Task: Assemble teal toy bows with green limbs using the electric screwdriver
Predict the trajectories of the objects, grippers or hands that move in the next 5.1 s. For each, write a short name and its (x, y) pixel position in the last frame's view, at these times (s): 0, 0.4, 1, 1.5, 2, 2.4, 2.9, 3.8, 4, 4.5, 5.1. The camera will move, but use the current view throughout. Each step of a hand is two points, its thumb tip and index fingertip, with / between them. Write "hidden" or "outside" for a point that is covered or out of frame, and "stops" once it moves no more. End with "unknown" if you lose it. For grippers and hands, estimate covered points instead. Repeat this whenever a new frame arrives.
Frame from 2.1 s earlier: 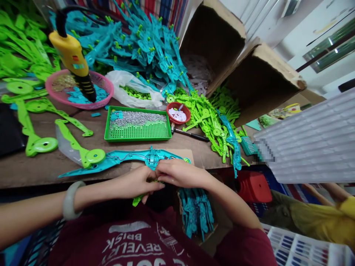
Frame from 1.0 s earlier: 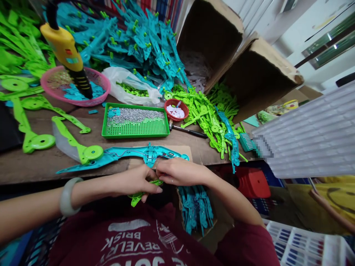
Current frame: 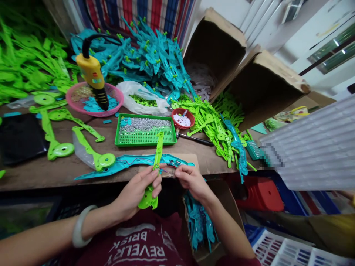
green limb half with wire channel: (155, 168) (142, 157) (152, 162) (161, 171) (165, 167) (168, 168) (169, 172) (172, 171) (172, 171) (184, 162) (221, 158)
left hand: (162, 168)/(162, 171) (150, 156)/(151, 160) (158, 166)/(153, 181) (164, 174)/(161, 192) (166, 171)/(165, 179) (161, 174)/(160, 176) (163, 179)/(163, 179) (166, 180)/(167, 180) (165, 179)/(168, 180) (170, 165)/(170, 157) (193, 169)/(190, 171)
right hand: (173, 172)/(175, 179) (173, 178)/(168, 177) (170, 176)/(172, 158) (173, 161)/(172, 164) (172, 162)/(169, 165) (173, 167)/(172, 166) (173, 171)/(171, 172) (175, 169)/(177, 167) (173, 168)/(175, 163) (189, 161)/(187, 157) (235, 155)/(236, 159)

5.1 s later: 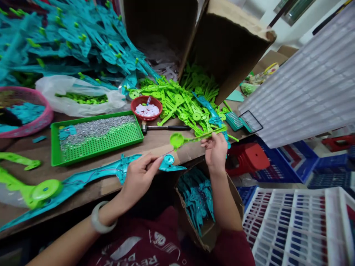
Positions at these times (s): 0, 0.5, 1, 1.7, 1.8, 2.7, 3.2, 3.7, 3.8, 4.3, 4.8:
green limb half with wire channel: (195, 137) (180, 155) (172, 155) (171, 155) (168, 153) (169, 150) stops
left hand: (162, 160)/(162, 162) (155, 170)/(157, 171) (153, 173)/(156, 172) (150, 171)/(152, 171) (151, 174)/(154, 173) (155, 176)/(163, 174) (146, 170)/(150, 171) (155, 173)/(156, 180) (155, 172)/(154, 178) (151, 166)/(153, 171) (147, 167)/(151, 172)
right hand: (209, 130)/(211, 134) (187, 142)/(191, 145) (181, 141)/(185, 143) (171, 158)/(170, 158) (173, 156)/(170, 158) (168, 158)/(165, 157) (165, 158)/(168, 159) stops

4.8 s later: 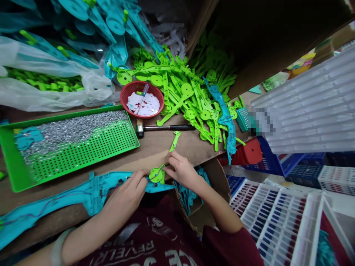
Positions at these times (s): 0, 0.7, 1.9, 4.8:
left hand: (144, 184)/(148, 186) (144, 177)/(146, 177) (133, 188)/(142, 187) (134, 195)/(140, 190)
right hand: (164, 168)/(166, 168) (156, 169)/(163, 165) (156, 188)/(152, 176) (191, 164)/(192, 161)

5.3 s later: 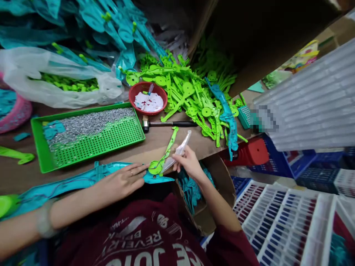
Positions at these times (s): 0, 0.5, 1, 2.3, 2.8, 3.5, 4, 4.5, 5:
green limb cover with disc: hidden hidden hidden hidden (199, 136) (194, 153) (194, 147) (183, 146) (162, 155)
right hand: (171, 155)/(176, 151) (168, 152)/(173, 150) (167, 152)/(172, 150) (225, 63)/(228, 66) (187, 158)/(188, 152) (198, 150)/(191, 145) (183, 162)/(184, 147) (175, 166)/(174, 147) (156, 180)/(153, 160)

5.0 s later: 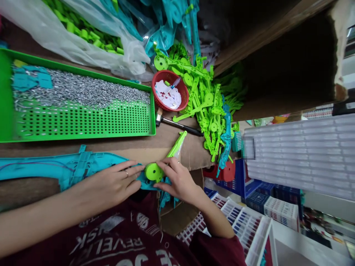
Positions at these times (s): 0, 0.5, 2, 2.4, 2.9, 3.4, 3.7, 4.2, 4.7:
green limb half with wire channel: (171, 155) (171, 155) (170, 163) (171, 163) (167, 167) (164, 159) (163, 164) (159, 173) (161, 173)
translucent plastic blade insert: (177, 153) (177, 153) (174, 166) (175, 166) (171, 171) (167, 165) (166, 170) hidden hidden
green limb cover with disc: (167, 160) (167, 161) (171, 161) (172, 160) (167, 165) (161, 161) (159, 168) (156, 179) (161, 176)
teal toy bow body: (79, 167) (79, 167) (79, 167) (79, 167) (79, 167) (79, 167) (79, 167) (79, 167) (45, 169)
left hand: (133, 185)/(138, 186) (134, 190)/(151, 178) (167, 166)/(164, 165) (167, 167)/(162, 167) (147, 175)/(148, 165) (136, 186)/(146, 173) (134, 181)/(149, 173) (137, 192)/(149, 176) (132, 191)/(150, 183)
right hand: (154, 187)/(156, 163) (153, 187)/(155, 164) (187, 143)/(186, 143) (189, 141)/(184, 143) (178, 155)/(175, 154) (171, 148)/(177, 152) (167, 150)/(175, 154) (158, 189)/(151, 180) (152, 196)/(148, 186)

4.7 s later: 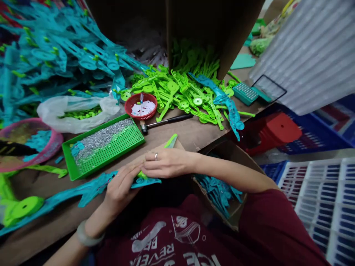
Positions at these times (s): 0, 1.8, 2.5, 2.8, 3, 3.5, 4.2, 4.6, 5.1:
green limb half with wire channel: (158, 157) (130, 170) (146, 164) (168, 154) (166, 150) stops
translucent plastic blade insert: hidden (132, 175) (147, 171) (171, 157) (170, 150) stops
green limb cover with disc: (156, 158) (127, 168) (144, 163) (166, 155) (165, 150) stops
yellow electric screwdriver: (14, 149) (14, 149) (14, 149) (14, 149) (14, 149) outside (107, 100) (104, 100) (165, 144)
teal toy bow body: (95, 186) (60, 198) (82, 190) (106, 180) (97, 177) stops
left hand: (144, 179)/(146, 165) (120, 184)/(116, 178) (130, 184)/(131, 170) (155, 178)/(156, 162) (165, 177)/(158, 159) (126, 149)/(125, 142) (163, 169)/(161, 154) (150, 168)/(154, 154) (145, 171)/(151, 158)
right hand: (151, 173)/(149, 169) (160, 153)/(156, 151) (166, 151)/(163, 148) (177, 146)/(173, 145) (155, 126)/(149, 126) outside (81, 107)/(94, 101) (78, 105)/(90, 101) (127, 155)/(132, 138)

